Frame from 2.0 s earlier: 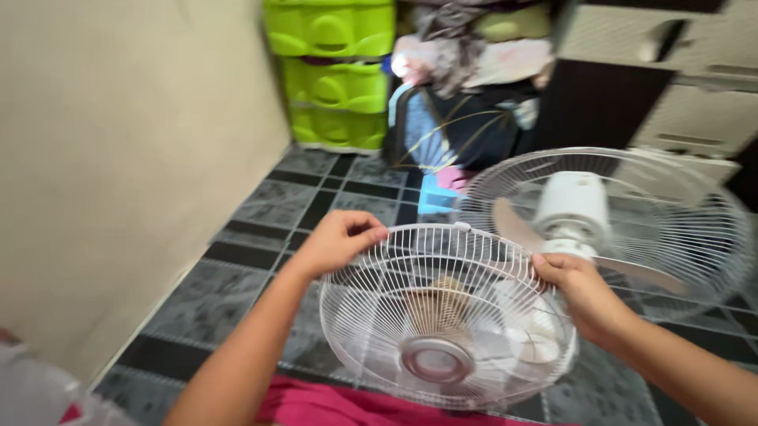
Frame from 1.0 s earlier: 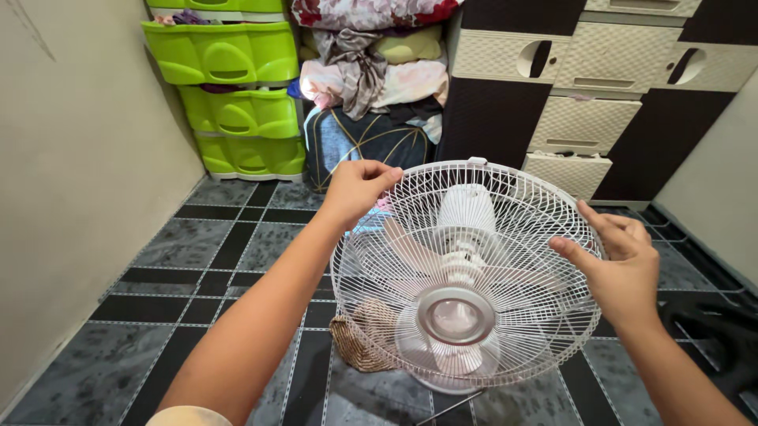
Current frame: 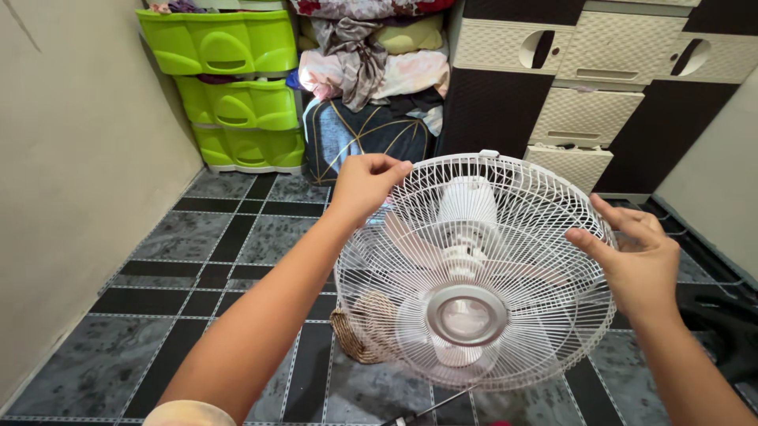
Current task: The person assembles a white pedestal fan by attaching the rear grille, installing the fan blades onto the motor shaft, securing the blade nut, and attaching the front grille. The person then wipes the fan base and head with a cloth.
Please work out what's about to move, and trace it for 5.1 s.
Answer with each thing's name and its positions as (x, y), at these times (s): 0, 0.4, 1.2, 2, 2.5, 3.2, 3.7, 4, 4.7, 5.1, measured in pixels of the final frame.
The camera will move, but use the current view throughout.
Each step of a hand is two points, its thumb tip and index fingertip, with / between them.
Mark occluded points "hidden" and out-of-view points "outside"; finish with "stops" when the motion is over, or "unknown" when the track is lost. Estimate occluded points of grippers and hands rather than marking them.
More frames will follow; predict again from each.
white wire front fan grille: (471, 278) (470, 274) (473, 262) (480, 254) (480, 246) (478, 250) (490, 252) (482, 245) (495, 243) (505, 247)
white electric fan: (464, 252) (464, 252) (466, 251) (470, 251) (472, 249) (470, 248) (479, 248) (474, 243) (481, 238) (488, 240)
left hand: (408, 166)/(405, 173) (406, 172)/(399, 176) (400, 177)/(399, 176) (415, 169)/(416, 175) (426, 152)/(419, 165) (423, 141)/(416, 157) (436, 150)/(426, 160) (425, 149)/(417, 159) (368, 203)/(366, 195) (358, 197)/(360, 196)
right hand: (571, 235)/(595, 199) (562, 242)/(591, 205) (586, 271)/(615, 249) (633, 249)/(594, 239) (643, 249)/(581, 239) (639, 256)/(588, 251) (643, 248)/(602, 243) (615, 267)/(603, 237) (619, 265)/(594, 247) (618, 270)/(596, 248)

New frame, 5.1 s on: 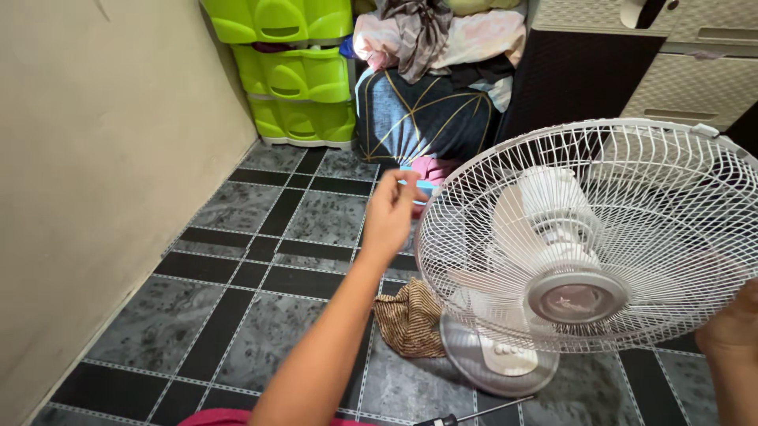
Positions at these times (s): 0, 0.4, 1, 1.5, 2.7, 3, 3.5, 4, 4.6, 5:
white wire front fan grille: (585, 251) (585, 254) (580, 249) (576, 248) (580, 251) (580, 250) (580, 248) (581, 248) (580, 247) (567, 249)
white electric fan: (561, 239) (559, 241) (558, 237) (554, 239) (556, 247) (557, 246) (555, 245) (559, 245) (556, 242) (546, 243)
left hand: (420, 182)/(421, 182) (430, 186)/(430, 178) (449, 199)/(432, 168) (412, 270)/(413, 259) (436, 310)/(436, 298) (434, 312)/(436, 298) (425, 314)/(425, 302) (436, 305)/(438, 295) (437, 299)/(437, 293) (428, 279)/(438, 273)
right hand: (749, 298)/(712, 264) (748, 296)/(708, 267) (741, 297)/(698, 270) (753, 297)/(710, 275) outside/(721, 279) outside/(716, 278) outside/(710, 285) outside/(743, 268) outside/(731, 277) (747, 322)/(718, 296)

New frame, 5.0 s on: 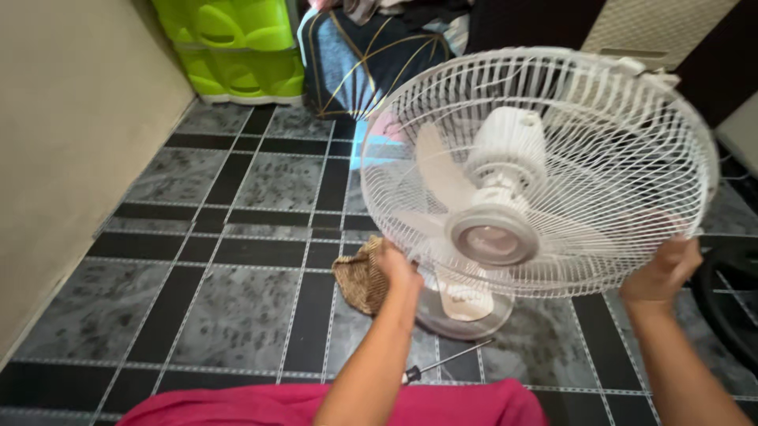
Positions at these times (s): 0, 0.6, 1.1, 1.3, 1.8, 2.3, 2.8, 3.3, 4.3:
white wire front fan grille: (521, 192) (518, 195) (514, 201) (522, 192) (523, 191) (531, 196) (562, 198) (566, 197) (528, 173)
white electric fan: (501, 187) (503, 188) (506, 190) (520, 188) (518, 189) (521, 197) (545, 198) (507, 201) (492, 180)
left hand: (387, 234)/(397, 226) (361, 205)/(362, 199) (636, 164)/(675, 45) (645, 151)/(697, 29) (638, 148)/(674, 33) (661, 161)/(701, 47) (661, 157)/(702, 31) (599, 173)/(740, 32) (603, 158)/(625, 45)
right hand: (683, 248)/(659, 225) (678, 247)/(659, 221) (715, 239)/(670, 209) (641, 265)/(601, 252) (580, 273)/(559, 266) (577, 277)/(549, 270) (538, 322)/(538, 305) (467, 315)/(516, 307) (433, 313)/(473, 285)

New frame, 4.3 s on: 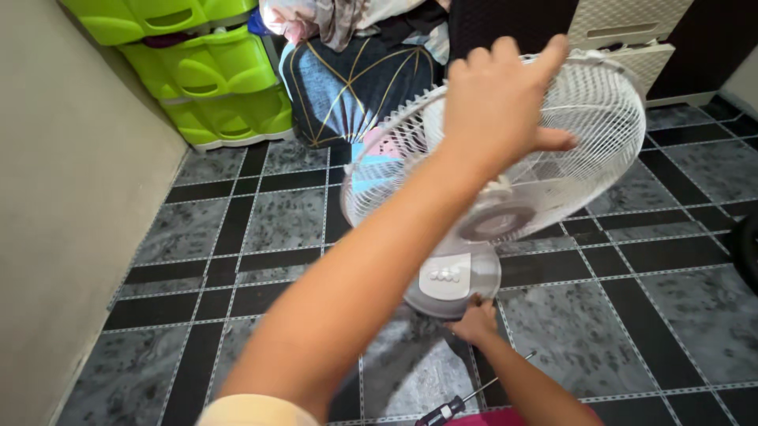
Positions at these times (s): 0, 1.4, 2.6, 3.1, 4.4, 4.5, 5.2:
white wire front fan grille: (497, 175) (464, 166) (462, 161) (459, 152) (469, 159) (465, 159) (459, 160)
white electric fan: (476, 185) (452, 170) (453, 155) (449, 155) (457, 158) stops
brown striped cloth: (398, 304) (398, 304) (374, 135) (416, 211) (388, 190) (356, 179) (545, 160)
left hand: (568, 150)/(564, 40) (338, 143)/(326, 117) (400, 161)/(378, 132) (440, 242)/(461, 223) (399, 193)/(374, 163) (364, 173)/(337, 158) (560, 191)/(580, 156)
right hand: (443, 326)/(480, 292) (520, 109)/(553, 65) (533, 42)/(538, 62) (535, 23)/(530, 49) (523, 33)/(536, 55) stops

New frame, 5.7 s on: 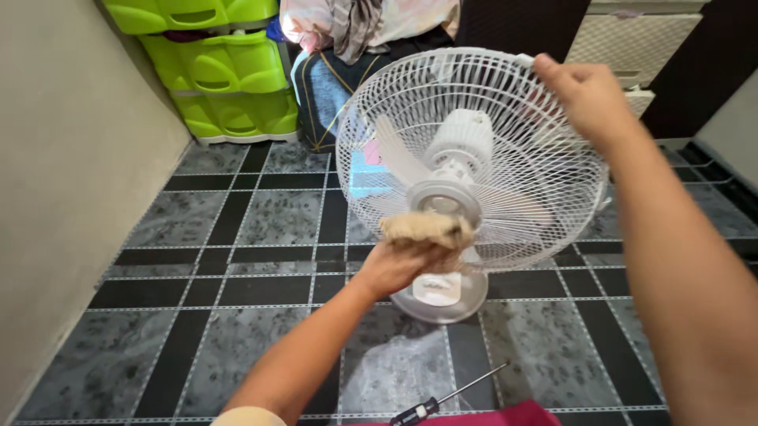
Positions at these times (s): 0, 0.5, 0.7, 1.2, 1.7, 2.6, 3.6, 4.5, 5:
white wire front fan grille: (462, 172) (471, 173) (466, 171) (468, 174) (472, 176) (467, 182) (470, 181) stops
brown striped cloth: (426, 233) (398, 277) (411, 295) (424, 300) (427, 297) (443, 304) (428, 325) (426, 307) (475, 306)
left hand: (432, 260)/(454, 234) (402, 300)/(404, 271) (432, 324)/(423, 289) (447, 320)/(445, 298) (433, 269)/(429, 256) (469, 314)/(467, 300) (440, 336)/(444, 295) (426, 308)/(429, 290) (470, 311)/(470, 299)
right hand: (536, 62)/(543, 98) (550, 68)/(552, 92) (547, 71)/(560, 109) (571, 83)/(575, 103) (585, 91)/(582, 95) (582, 94)/(586, 105) (596, 105)/(597, 116) unknown

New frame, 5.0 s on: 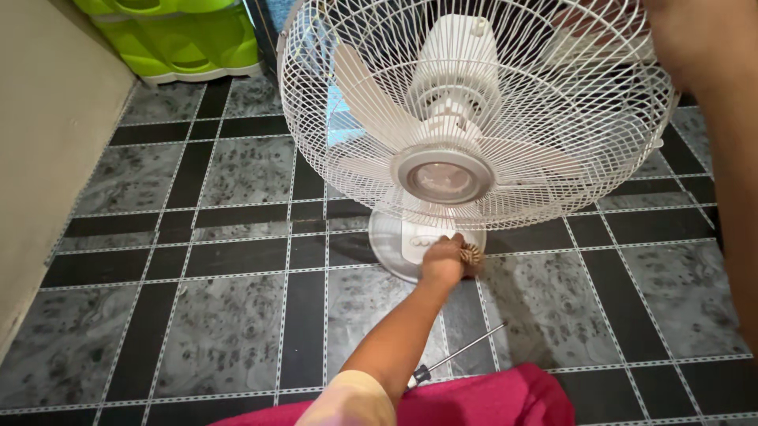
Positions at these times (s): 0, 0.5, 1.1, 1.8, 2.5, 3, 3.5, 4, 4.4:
white wire front fan grille: (464, 116) (459, 120) (441, 122) (409, 139) (335, 138) (286, 130) (288, 122) (299, 126) (296, 131)
white electric fan: (449, 115) (444, 118) (431, 121) (411, 131) (388, 135) (373, 144) (361, 163) (367, 165) (367, 168)
brown striped cloth: (467, 256) (382, 229) (357, 207) (362, 195) (359, 229) (373, 283) (365, 257) (355, 268) (429, 291)
left hand: (461, 261)/(461, 248) (363, 215)/(363, 209) (323, 170)/(336, 171) (339, 174)/(342, 169) (347, 200)/(353, 197) (366, 245)/(350, 229) (389, 279)/(372, 259) (355, 291)/(352, 269) (428, 315)/(431, 293)
right hand: outside/(660, 3) outside (571, 189)/(557, 146) (431, 261)/(468, 231) (419, 175)/(428, 139) (403, 191)/(424, 165) (381, 230)/(400, 189) (385, 235)/(398, 194) (386, 236)/(400, 196)

